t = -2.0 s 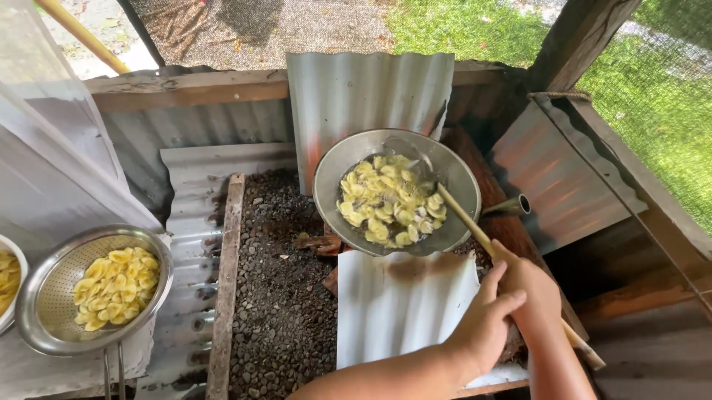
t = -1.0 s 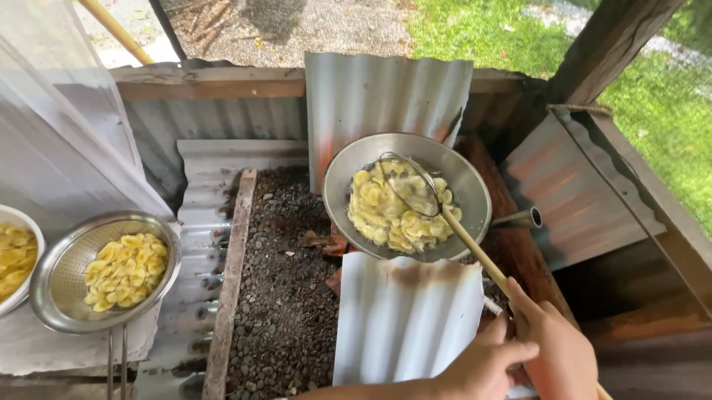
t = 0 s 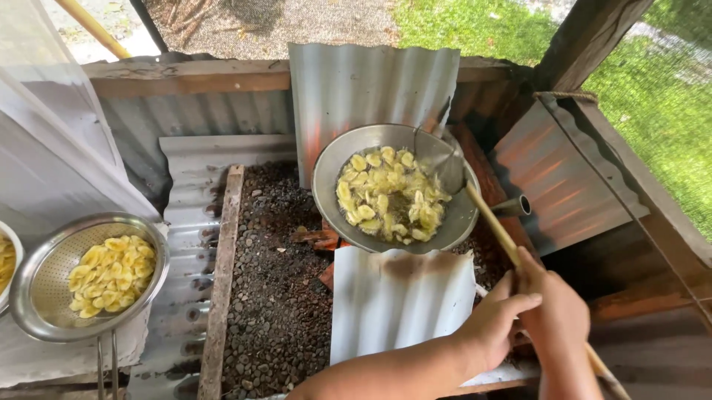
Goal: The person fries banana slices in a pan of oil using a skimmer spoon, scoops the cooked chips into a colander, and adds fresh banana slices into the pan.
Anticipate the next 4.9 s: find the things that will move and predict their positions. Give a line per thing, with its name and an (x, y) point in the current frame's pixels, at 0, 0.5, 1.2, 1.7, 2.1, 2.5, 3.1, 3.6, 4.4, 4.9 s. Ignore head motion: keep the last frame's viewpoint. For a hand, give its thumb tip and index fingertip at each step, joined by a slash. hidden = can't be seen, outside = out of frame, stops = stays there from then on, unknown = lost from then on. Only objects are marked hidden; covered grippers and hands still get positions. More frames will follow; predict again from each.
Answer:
wire skimmer with long wooden handle: (506, 242) (493, 238) (499, 226) (503, 216) (489, 224) (478, 242) (477, 259) (512, 245) (513, 241) (519, 266)
batch of pale yellow banana slices: (390, 196) (391, 198) (386, 196) (388, 198) (390, 198) (389, 202) (398, 193) (392, 198) (399, 211) (392, 201)
left hand: (536, 299)/(535, 269) (531, 288)/(513, 256) (547, 296)/(523, 253) (539, 275)/(531, 248) (533, 279)/(515, 246) (538, 320)/(512, 273) (553, 341)/(519, 288) (609, 336)/(568, 283) (579, 298)/(545, 254) (592, 347)/(543, 289)
right hand: (523, 277)/(521, 247) (506, 266)/(503, 234) (520, 265)/(517, 232) (526, 256)/(520, 222) (505, 255)/(504, 223) (510, 287)/(495, 244) (515, 306)/(496, 266) (575, 297)/(551, 255) (532, 260)/(524, 237) (546, 301)/(537, 262)

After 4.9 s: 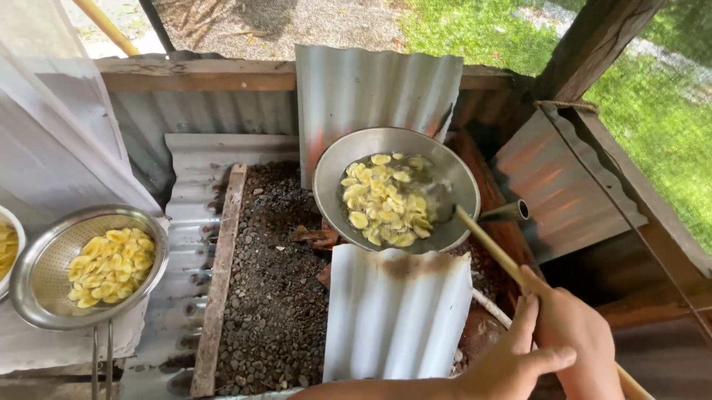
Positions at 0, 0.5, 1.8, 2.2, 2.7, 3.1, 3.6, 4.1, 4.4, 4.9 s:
wire skimmer with long wooden handle: (510, 267) (479, 264) (481, 241) (473, 246) (495, 250) (507, 250) (489, 232) (502, 232) (487, 263) (475, 255)
left hand: (573, 344)/(531, 289) (536, 358)/(510, 301) (514, 306)/(498, 271) (507, 312)/(499, 278) (509, 316)/(511, 294) (507, 312)/(505, 288) (511, 289)/(510, 261) (539, 324)/(527, 280) (525, 333)/(526, 294) (269, 287)/(284, 269)
right hand: (535, 302)/(527, 264) (519, 324)/(505, 280) (499, 270)/(500, 245) (494, 272)/(492, 247) (518, 297)/(518, 268) (523, 285)/(524, 259) (504, 261)/(504, 238) (520, 266)/(521, 244) (510, 291)/(507, 264) (501, 297)/(499, 271)

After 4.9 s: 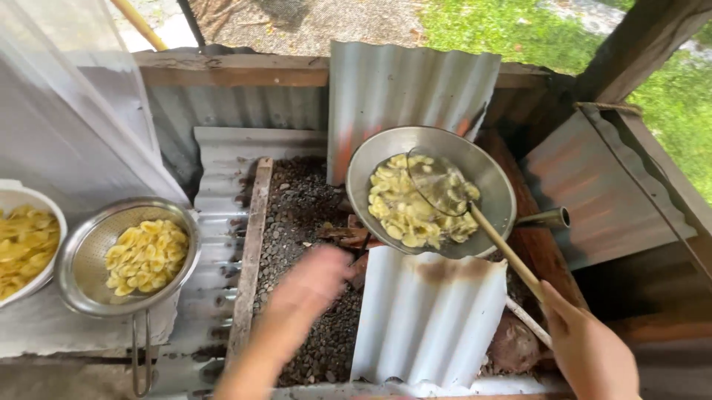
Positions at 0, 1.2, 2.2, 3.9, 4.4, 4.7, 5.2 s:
wire skimmer with long wooden handle: (517, 264) (506, 247) hidden (524, 237) (522, 258) (530, 227) (565, 224)
steel colander with wire handle: (128, 257) outside outside hidden hidden hidden (130, 213)
batch of golden banana chips: (146, 257) outside outside hidden hidden hidden hidden
left hand: (311, 292)/(324, 273) outside/(3, 357) outside unknown
right hand: (546, 310)/(543, 282) (544, 289)/(548, 272) unknown

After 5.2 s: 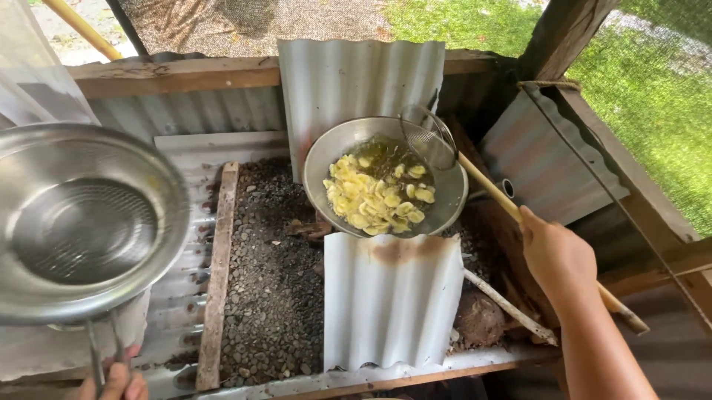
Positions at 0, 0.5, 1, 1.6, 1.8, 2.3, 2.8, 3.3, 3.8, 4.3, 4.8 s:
wire skimmer with long wooden handle: (506, 203) (505, 247) (483, 262) (476, 229) (504, 252) (530, 264) (493, 235) (478, 227) (481, 236) (454, 238) (484, 229)
steel colander with wire handle: (76, 224) (184, 200) (213, 197) (234, 199) (218, 194) (247, 191) (252, 187) (248, 183) (247, 183) (244, 185) (240, 177)
batch of pale yellow banana slices: (375, 193) (367, 196) (377, 187) (375, 196) (375, 199) (390, 187) (385, 197) stops
left hand: (118, 372)/(134, 350) (196, 379)/(210, 356) (199, 359)/(213, 348) (205, 353)/(219, 342) (206, 352)/(219, 337) (242, 340)/(255, 332) (250, 337)/(261, 329) (236, 331)/(248, 325) (235, 331)/(248, 324) (231, 333)/(244, 325) (224, 325)/(236, 319)
right hand: (524, 227)/(520, 211) (524, 271)/(512, 244) (514, 285)/(504, 259) (499, 247)/(492, 229) (537, 286)/(525, 257) (555, 286)/(540, 258) (514, 248)/(507, 230) (499, 247)/(492, 227) (499, 262)/(492, 240) (476, 254)/(468, 233) (500, 245)/(495, 228)

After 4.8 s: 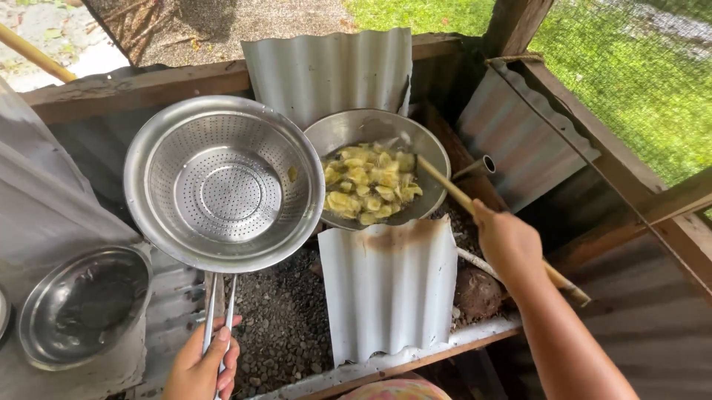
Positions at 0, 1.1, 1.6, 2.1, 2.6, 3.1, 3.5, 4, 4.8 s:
wire skimmer with long wooden handle: (467, 203) (482, 192) (481, 209) (480, 197) (491, 171) (481, 194) (495, 180) (482, 195) (489, 189)
steel colander with wire handle: (225, 183) (232, 182) (232, 182) (233, 181) (307, 155) (324, 142) (302, 123) (287, 124) (269, 140)
batch of pale yellow banana slices: (369, 183) (366, 182) (363, 178) (359, 173) (356, 106) (341, 170) (318, 153) (302, 155) (280, 171)
left hand: (229, 329)/(239, 323) (229, 328)/(240, 320) (229, 327)/(239, 319) (229, 316)/(241, 310) (273, 264)/(286, 264) (285, 238)/(296, 243) (262, 227)/(275, 232) (248, 233)/(261, 239) (233, 249)/(246, 255)
right hand: (484, 216)/(477, 200) (500, 211)/(494, 195) (494, 212)/(486, 206) (497, 204)/(491, 200) (521, 200)/(513, 175) (508, 225)/(498, 195) (516, 199)/(508, 182) (497, 210)/(493, 194) (515, 203)/(507, 192)

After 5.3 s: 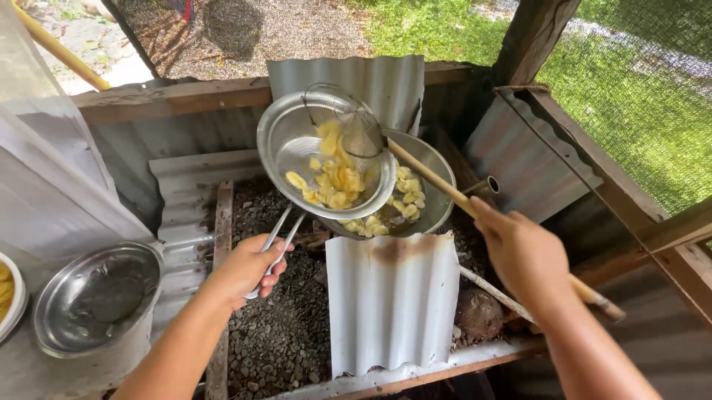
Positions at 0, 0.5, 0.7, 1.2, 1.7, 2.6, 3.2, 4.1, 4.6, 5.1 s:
wire skimmer with long wooden handle: (458, 198) (498, 194) (486, 211) (452, 229) (504, 194) (513, 182) (477, 235) (527, 171) (473, 188) (493, 200)
steel colander with wire handle: (326, 154) (304, 144) (294, 141) (291, 151) (275, 153) (321, 151) (310, 124) (306, 145) (334, 149) (313, 124)
batch of pale yellow banana slices: (334, 180) (316, 171) (307, 168) (305, 179) (286, 179) (325, 172) (316, 147) (305, 166) (335, 170) (321, 146)
left hand: (282, 244)/(290, 252) (262, 240)/(273, 246) (256, 242)/(266, 247) (253, 253)/(264, 257) (241, 253)/(252, 257) (273, 240)/(282, 249) (268, 226)/(276, 233) (260, 243)/(268, 254) (283, 235)/(291, 245) (267, 223)/(275, 232)
right hand: (482, 225)/(473, 201) (517, 216)/(512, 197) (504, 228)/(496, 213) (465, 234)/(459, 229) (532, 215)/(524, 204) (529, 212)/(523, 186) (489, 240)/(483, 230) (554, 191)/(546, 180) (500, 218)/(490, 191) (509, 216)/(501, 202)

